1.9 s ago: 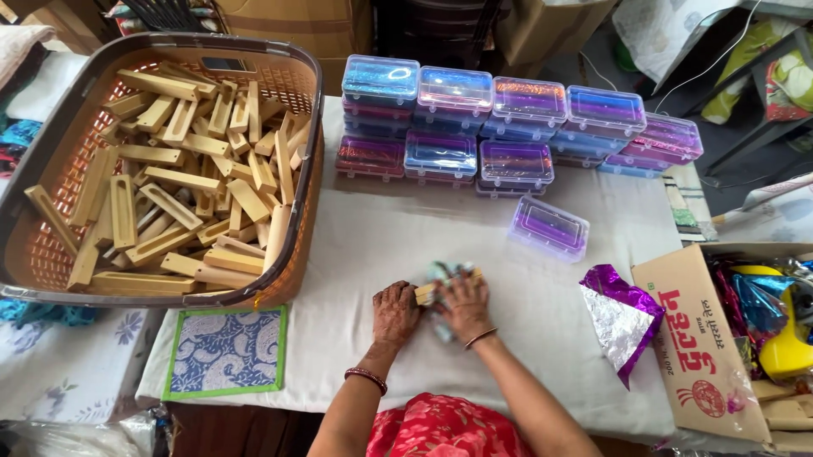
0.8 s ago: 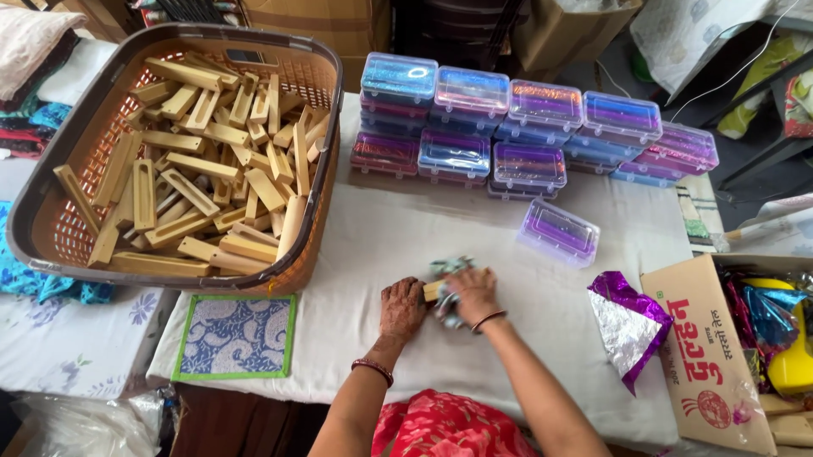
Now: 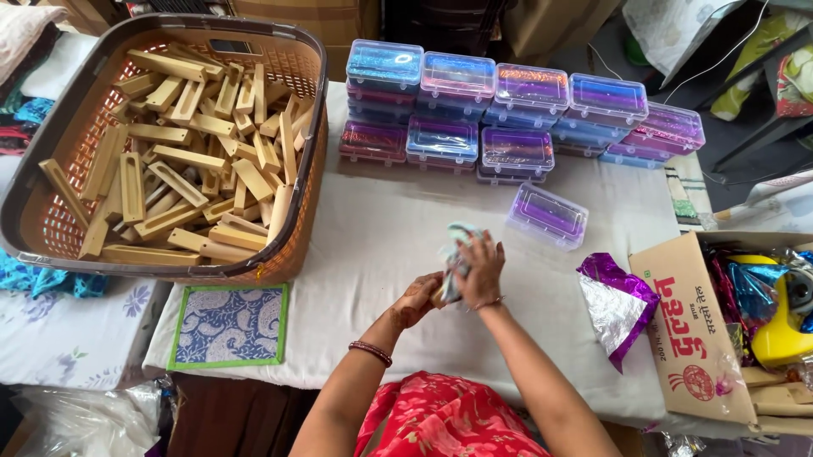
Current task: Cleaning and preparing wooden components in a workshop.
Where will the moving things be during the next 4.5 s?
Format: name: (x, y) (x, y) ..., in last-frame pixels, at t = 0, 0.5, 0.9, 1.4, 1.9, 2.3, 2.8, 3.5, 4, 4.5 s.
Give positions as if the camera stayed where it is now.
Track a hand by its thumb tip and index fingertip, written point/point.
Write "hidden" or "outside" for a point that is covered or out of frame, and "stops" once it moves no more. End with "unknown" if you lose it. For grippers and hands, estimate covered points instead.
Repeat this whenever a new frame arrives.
pair of slotted wooden blocks: (450, 279) (443, 273) (447, 258) (434, 254) (451, 273) (449, 279) (453, 272) (450, 275) (446, 287) (455, 250)
light blue patterned rag: (457, 256) (444, 267) (433, 273) (444, 285) (477, 252) (469, 251) (447, 266) (485, 250) (474, 279) (445, 273)
left hand: (438, 276)/(447, 281) (430, 269)/(443, 272) (423, 267)/(435, 259) (419, 262)/(426, 251) (438, 275)/(449, 267) (434, 276)/(448, 270) (430, 265)/(444, 267) (432, 277)/(446, 272) (432, 281)/(446, 278) (433, 262)/(446, 259)
right hand: (452, 265)/(459, 241) (440, 271)/(447, 241) (430, 291)/(432, 271) (454, 278)/(452, 256) (489, 250)/(485, 229) (476, 250)/(475, 228) (435, 278)/(435, 252) (491, 245)/(490, 223) (471, 244)/(474, 243) (424, 295)/(432, 265)

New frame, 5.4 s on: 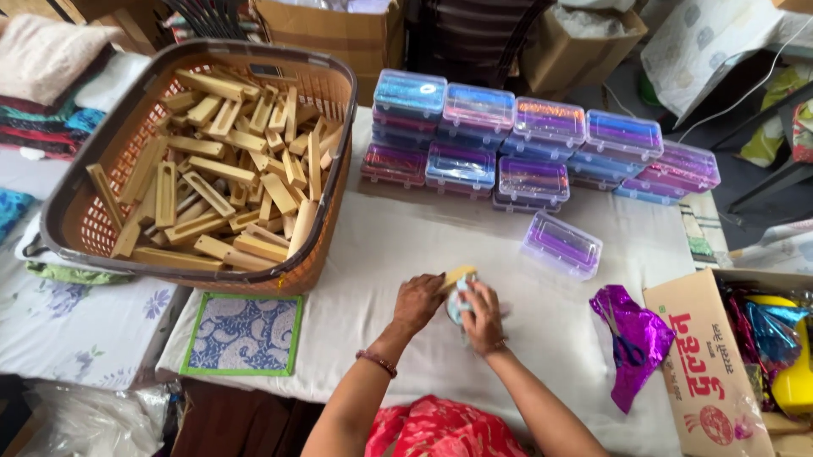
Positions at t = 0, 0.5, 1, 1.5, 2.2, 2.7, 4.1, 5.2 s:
pair of slotted wooden blocks: (451, 281) (441, 289) (443, 292) (438, 294) (442, 298) (438, 298) (436, 294) (432, 292)
light blue patterned rag: (460, 302) (468, 291) (480, 284) (474, 287) (476, 291) (468, 297) (473, 279) (474, 277)
left hand: (445, 291)/(439, 274) (421, 308)/(414, 284) (424, 308)/(413, 287) (421, 309)/(415, 287) (421, 316)/(417, 292) (422, 318)/(418, 294) (424, 307)/(415, 290) (426, 305)/(418, 286)
right hand: (466, 308)/(459, 297) (480, 287)/(468, 270) (483, 289)/(475, 275) (468, 301)/(459, 290) (471, 303)/(468, 287) (471, 301)/(461, 293) (459, 300)/(452, 287) (441, 286)/(461, 269)

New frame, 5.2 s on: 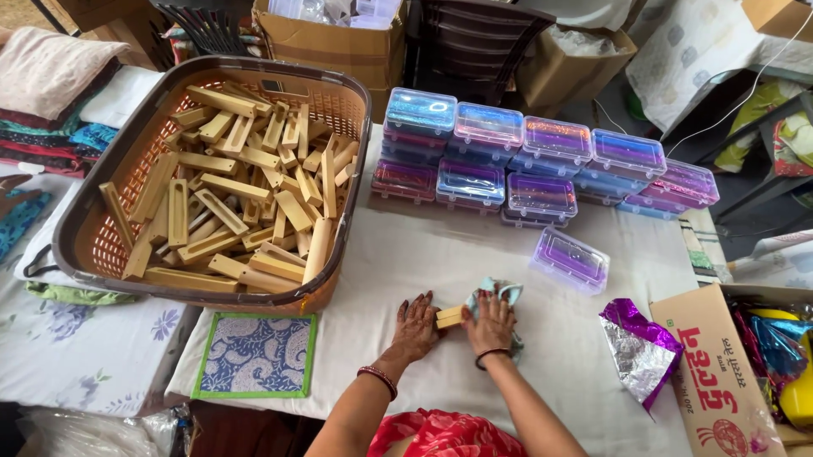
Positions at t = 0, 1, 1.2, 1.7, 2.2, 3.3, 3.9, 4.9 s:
pair of slotted wooden blocks: (452, 316) (459, 303) (470, 302) (471, 300) (471, 303) (465, 304) (466, 313) (460, 314)
light blue patterned rag: (494, 300) (502, 297) (460, 309) (460, 301) (464, 297) (467, 296) (462, 308) (491, 295)
left hand: (447, 329)/(438, 310) (442, 316)/(435, 296) (429, 306)/(428, 290) (430, 307)/(430, 294) (439, 319)/(431, 292) (433, 318)/(431, 295) (443, 305)/(453, 314) (451, 314)/(450, 309)
right hand: (461, 310)/(479, 292) (493, 316)/(485, 297) (446, 326)/(439, 312) (443, 319)/(442, 301) (441, 322)/(447, 293) (446, 321)/(450, 294) (450, 331)/(447, 313) (488, 309)/(490, 293)

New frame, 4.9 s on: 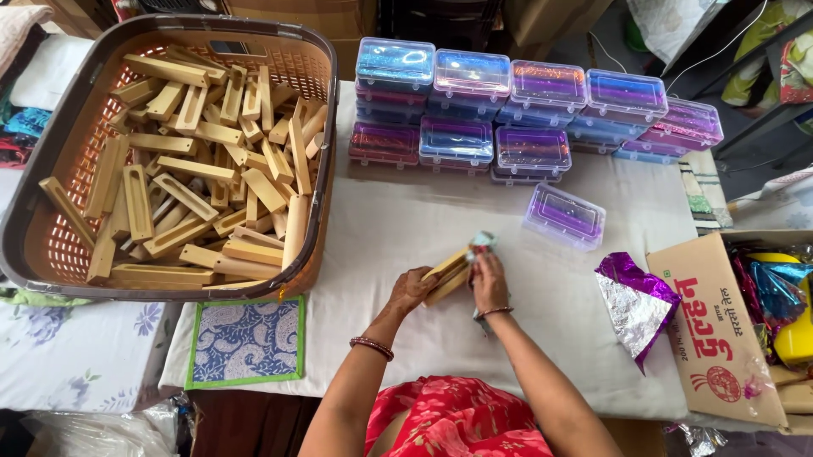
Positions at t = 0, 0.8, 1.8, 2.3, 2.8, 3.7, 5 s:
light blue patterned rag: (480, 254) (440, 265) (450, 279) (446, 261) (457, 282) (455, 274) (442, 274)
left hand: (439, 277)/(438, 271) (428, 299)/(412, 254) (423, 289)/(405, 244) (424, 293)/(407, 244) (424, 294)/(407, 245) (429, 289)/(407, 244) (423, 291)/(414, 245)
right hand: (478, 268)/(479, 252) (428, 291)/(423, 264) (428, 291)/(424, 278) (427, 293)/(432, 266) (427, 292)/(423, 280) (442, 270)/(437, 256) (456, 273)/(447, 264)

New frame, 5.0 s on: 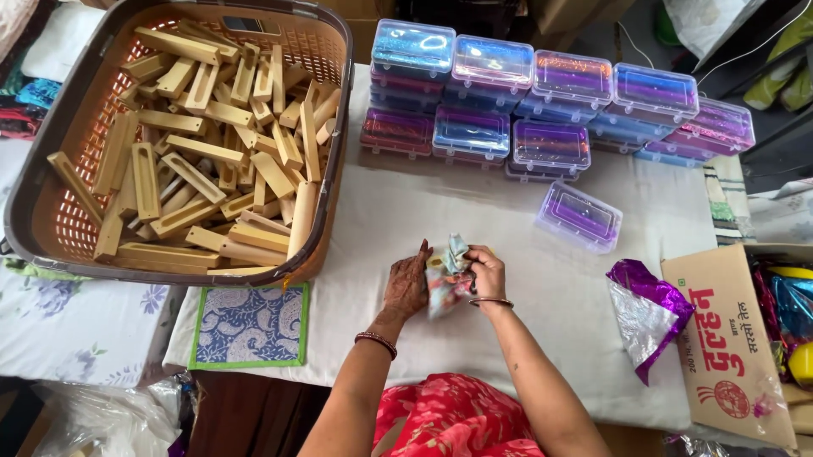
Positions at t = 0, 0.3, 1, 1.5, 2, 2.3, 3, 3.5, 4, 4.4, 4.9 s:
pair of slotted wooden blocks: (452, 263) (464, 265) (458, 270) (457, 272) (460, 273) (471, 269) (462, 271) stops
light blue patterned rag: (450, 273) (436, 269) (483, 264) (522, 257) (535, 255) (443, 263) (489, 259) (477, 261) (456, 261) (473, 259) (519, 258)
left hand: (430, 289)/(424, 242) (427, 290)/(421, 244) (444, 287)/(425, 241) (436, 282)/(438, 273) (439, 286)/(430, 259) (435, 286)/(427, 262) (436, 286)/(433, 263) stops
right hand: (465, 272)/(456, 263) (443, 284)/(432, 280) (489, 278)/(485, 266) (474, 290)/(473, 254) (531, 275)/(526, 258) (448, 281)/(438, 276) (478, 264)/(486, 259) (468, 280)/(468, 258) (451, 287)/(448, 272) (456, 274)/(446, 251) (486, 261)/(484, 253)

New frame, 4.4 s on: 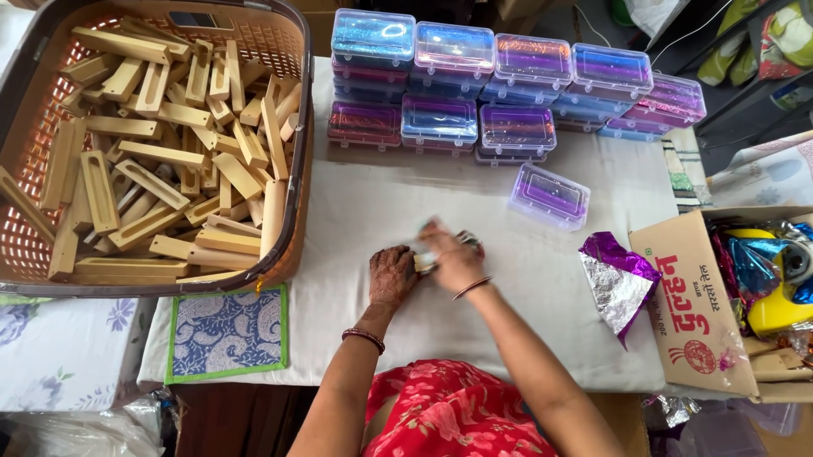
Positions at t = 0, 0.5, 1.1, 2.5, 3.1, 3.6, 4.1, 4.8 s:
light blue patterned rag: (451, 249) (496, 243) (483, 250) (467, 235) (453, 234) (456, 232) (454, 231) (461, 230)
left hand: (418, 277)/(412, 254) (419, 275)/(414, 255) (415, 278)/(412, 254) (412, 259)/(422, 261) (408, 258)/(421, 265) stops
right hand: (436, 265)/(424, 242) (464, 249)/(462, 242) (455, 252)/(450, 247) (468, 243)/(457, 220) (464, 241)/(457, 228) (464, 249)/(459, 225) (460, 246)/(458, 229) (457, 243)/(456, 226)

